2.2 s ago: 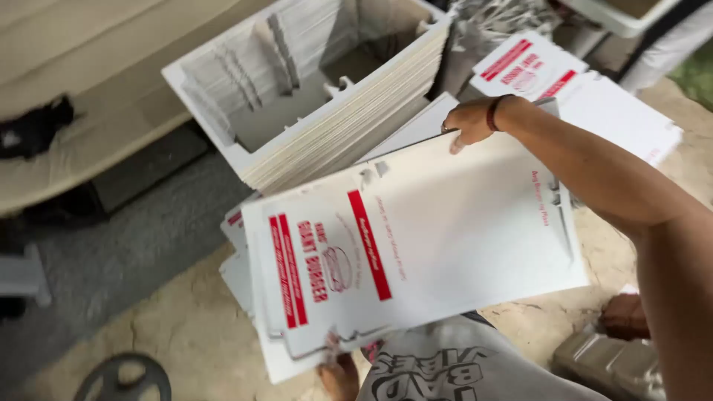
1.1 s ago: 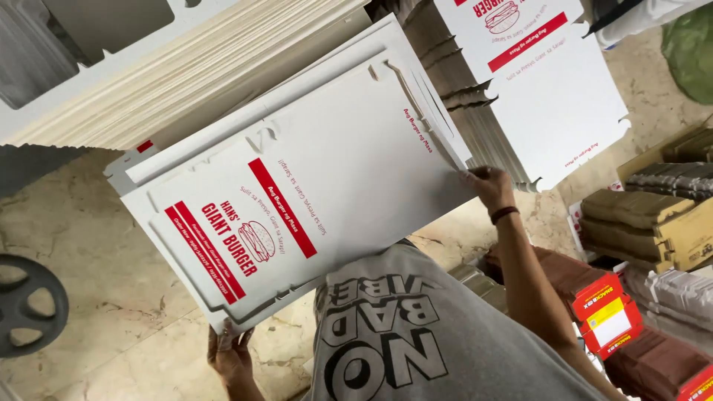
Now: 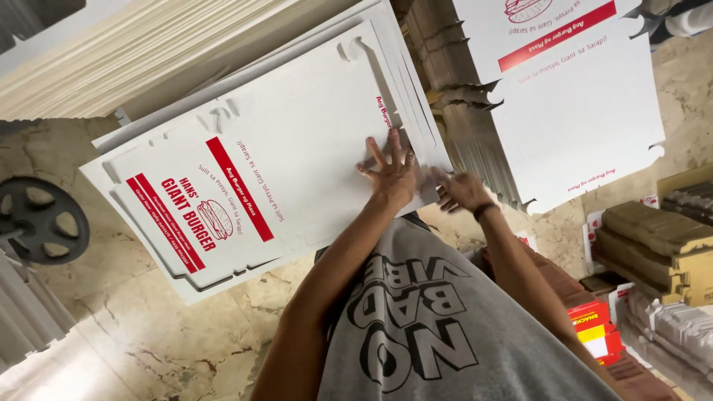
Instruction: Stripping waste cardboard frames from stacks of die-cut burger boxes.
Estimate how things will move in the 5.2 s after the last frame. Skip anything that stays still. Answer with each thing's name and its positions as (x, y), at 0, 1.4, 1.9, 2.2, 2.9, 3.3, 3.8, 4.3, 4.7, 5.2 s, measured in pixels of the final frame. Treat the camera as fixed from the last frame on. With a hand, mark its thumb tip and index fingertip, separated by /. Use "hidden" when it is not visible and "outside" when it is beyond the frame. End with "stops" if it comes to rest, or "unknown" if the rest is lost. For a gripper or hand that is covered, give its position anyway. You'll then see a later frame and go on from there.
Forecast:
bundle of printed burger box blanks: (267, 173) (276, 164) (280, 171) (279, 176) (280, 177) (300, 184) (299, 178) (293, 177) (301, 177) (312, 164)
left hand: (402, 192)/(409, 158) (391, 188)/(406, 145) (361, 195)/(371, 148) (339, 200)/(348, 175) (302, 238)/(302, 198) (320, 245)/(315, 196) (305, 235)/(316, 193) (281, 230)/(326, 220) (314, 233)/(327, 226) (180, 195)/(151, 181)
right hand: (438, 175)/(438, 197) (419, 178)/(417, 202) (414, 189)/(409, 194) (413, 191)/(405, 202) (319, 235)/(315, 256) (323, 247)/(320, 266) (323, 239)/(320, 259) (308, 241)/(307, 263) (322, 244)/(320, 259) (385, 238)/(393, 250)

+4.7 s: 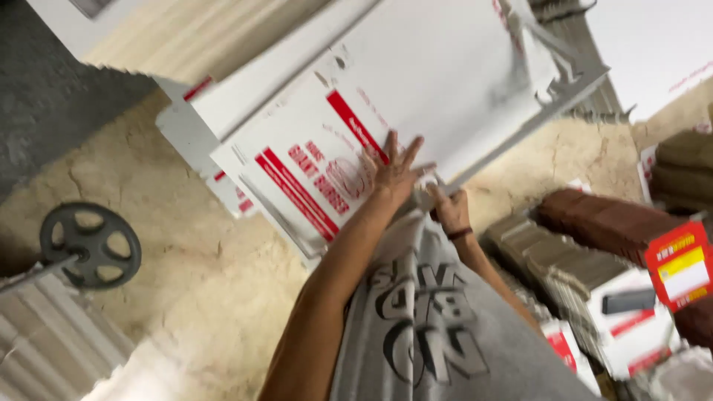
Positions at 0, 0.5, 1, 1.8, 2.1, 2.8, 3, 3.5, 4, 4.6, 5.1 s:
bundle of printed burger box blanks: (401, 117) (389, 119) (381, 128) (378, 128) (377, 129) (382, 132) (384, 130) (389, 126) (399, 115) stops
bundle of white cardboard waste frames: hidden hidden (437, 196) (431, 198) (430, 197) (431, 197) (428, 196) (435, 194) (437, 197) (462, 195) (468, 175)
left hand: (421, 174)/(438, 161) (268, 165)/(237, 154) (230, 153)/(221, 146) (305, 239)/(294, 239) (304, 238)/(285, 240) (304, 239)/(298, 238) (305, 239)/(293, 238) (306, 246)/(303, 244) (279, 256)/(281, 259) (254, 264)/(245, 263) (148, 291)/(117, 284)
right hand: (431, 184)/(429, 203) (503, 161)/(505, 179) (537, 84)/(538, 79) (504, 32)/(515, 32) (511, 36)/(511, 35) (506, 23)/(514, 25) (514, 21)/(514, 28) (519, 20)/(527, 13) outside outside outside

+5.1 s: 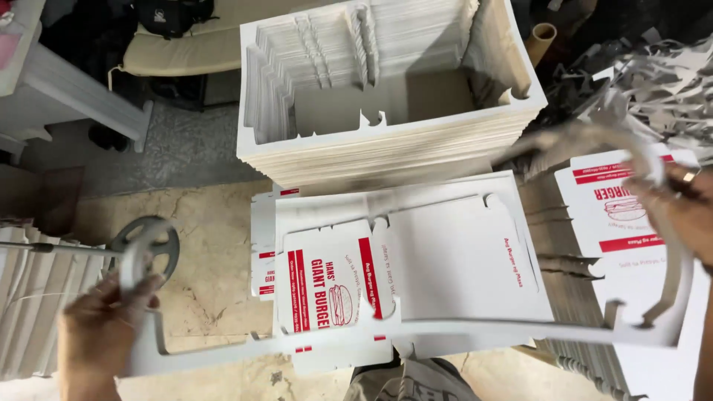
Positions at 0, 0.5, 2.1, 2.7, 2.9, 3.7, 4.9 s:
bundle of white cardboard waste frames: (396, 331) (380, 185) (371, 100) (375, 123) (374, 127) (365, 124) (365, 124)
left hand: (155, 283)/(146, 269) (168, 154)/(165, 146) (247, 119)/(243, 129) (250, 126)/(239, 144) (246, 131)/(236, 144) unknown
right hand: (624, 180)/(625, 163) (638, 57)/(639, 64) outside (514, 33)/(531, 34) (520, 50)/(543, 32) (513, 71)/(532, 37) (550, 152)/(559, 119)

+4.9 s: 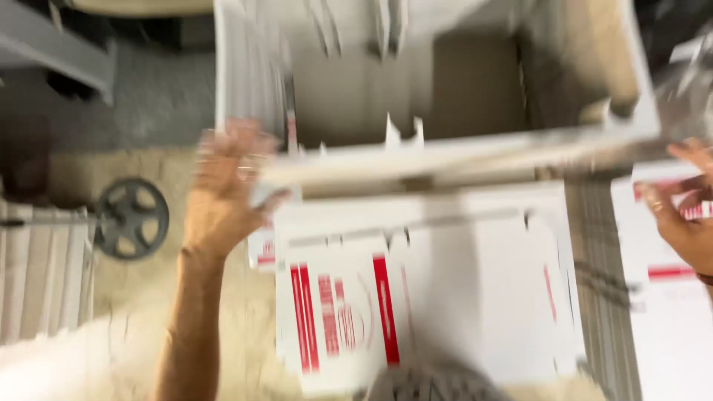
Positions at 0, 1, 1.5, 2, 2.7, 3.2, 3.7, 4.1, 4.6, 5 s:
bundle of printed burger box blanks: (423, 301) (416, 314) (427, 319) (400, 282) outside (666, 287) (691, 285) outside stops
single printed burger box sheet: hidden (442, 277) (442, 277) (442, 277) (442, 277) (442, 277) (442, 277) (442, 277) (412, 255) (407, 261)
left hand: (284, 196)/(267, 147) (270, 311)/(261, 294) (210, 322)/(204, 304) (228, 265)/(227, 260) outside (637, 187)/(633, 155) (638, 182)/(633, 151) (552, 248)/(550, 210) (288, 339)/(268, 320) (282, 348)/(274, 323)
right hand: (635, 198)/(658, 156) (532, 313)/(546, 306) (624, 381)/(615, 355) (639, 356)/(568, 349) outside outside outside (647, 372)/(648, 370) (562, 343)/(572, 340) (569, 348)/(575, 344)

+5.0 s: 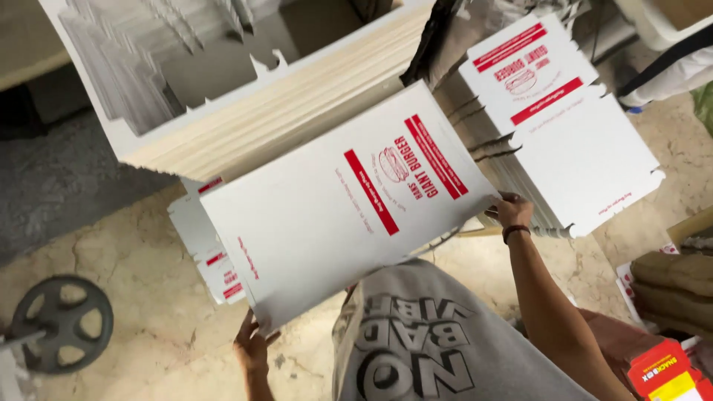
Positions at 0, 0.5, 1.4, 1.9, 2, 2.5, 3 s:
single printed burger box sheet: (351, 206) (347, 210) (356, 197) (344, 195) (352, 197) (315, 181) (265, 192)
left hand: (271, 323)/(255, 309) (255, 321)/(250, 310) (267, 315)/(234, 302) (398, 266)/(377, 228) (394, 260)/(379, 222) (362, 198)/(367, 200) (360, 163)/(359, 147)
right hand: (493, 202)/(497, 197) (504, 184)/(506, 188) (519, 162)/(521, 154) (511, 151)/(511, 138) (509, 148)/(508, 133) (409, 248)/(401, 267) (402, 252)/(396, 264)

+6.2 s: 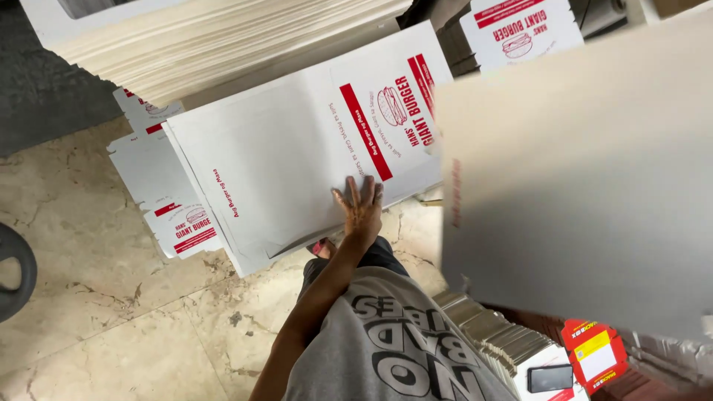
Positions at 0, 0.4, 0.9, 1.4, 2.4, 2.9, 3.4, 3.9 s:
single printed burger box sheet: (585, 189) (410, 166) (337, 190) (342, 199) (326, 203) (327, 203) (331, 205) (325, 198)
torn white cardboard waste strip: hidden (452, 247) (496, 119) (403, 62) (343, 112) (334, 128) (289, 60) (266, 81)
left hand: (371, 212)/(379, 186) (250, 201)/(253, 199) (230, 200)/(211, 190) (226, 201)/(219, 198) (244, 196)/(229, 183) (344, 190)/(340, 160) (347, 181)/(340, 153) (301, 201)/(276, 170)
right hand: outside/(708, 248) (469, 219)/(482, 206) (492, 215)/(474, 223) (412, 98)/(405, 78) (342, 139)/(344, 133) (332, 132)/(340, 136) (301, 70)/(304, 65) (282, 90)/(270, 81)

